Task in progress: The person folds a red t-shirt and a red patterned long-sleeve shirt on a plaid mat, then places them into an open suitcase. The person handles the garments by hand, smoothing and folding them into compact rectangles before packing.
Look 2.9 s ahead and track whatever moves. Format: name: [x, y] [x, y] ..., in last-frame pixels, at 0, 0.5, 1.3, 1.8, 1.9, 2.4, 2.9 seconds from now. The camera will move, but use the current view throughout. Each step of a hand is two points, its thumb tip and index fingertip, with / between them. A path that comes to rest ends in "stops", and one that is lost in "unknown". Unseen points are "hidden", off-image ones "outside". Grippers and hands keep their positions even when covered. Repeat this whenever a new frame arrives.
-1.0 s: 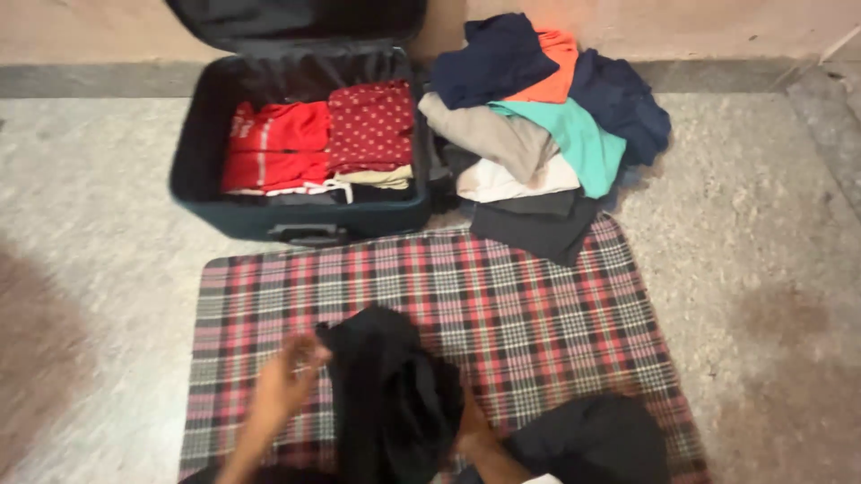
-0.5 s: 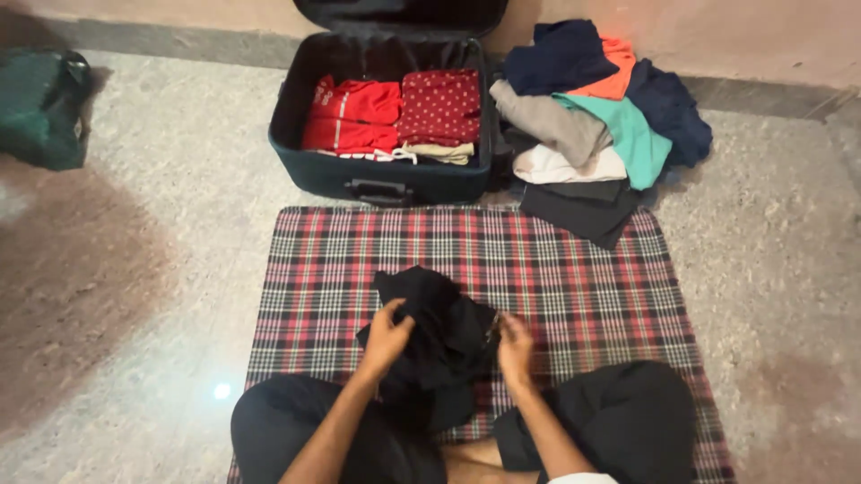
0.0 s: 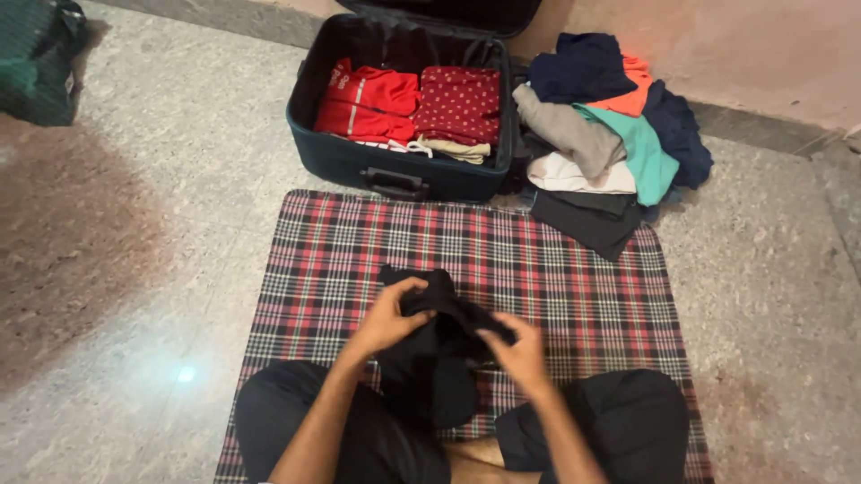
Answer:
black garment with white logo: [433, 343] [528, 383] [493, 374] [487, 370] [487, 365] [488, 370] [493, 369]
left hand: [431, 313]/[435, 293] [444, 354]/[447, 339] [457, 352]/[460, 342] [467, 340]/[463, 320] [463, 338]/[465, 321] [472, 328]/[479, 310] [473, 330]/[475, 307]
right hand: [479, 327]/[488, 310] [598, 328]/[591, 316] [512, 332]/[503, 321] [496, 330]/[490, 317] [497, 333]/[493, 318] [486, 330]/[483, 317] [482, 334]/[482, 319]

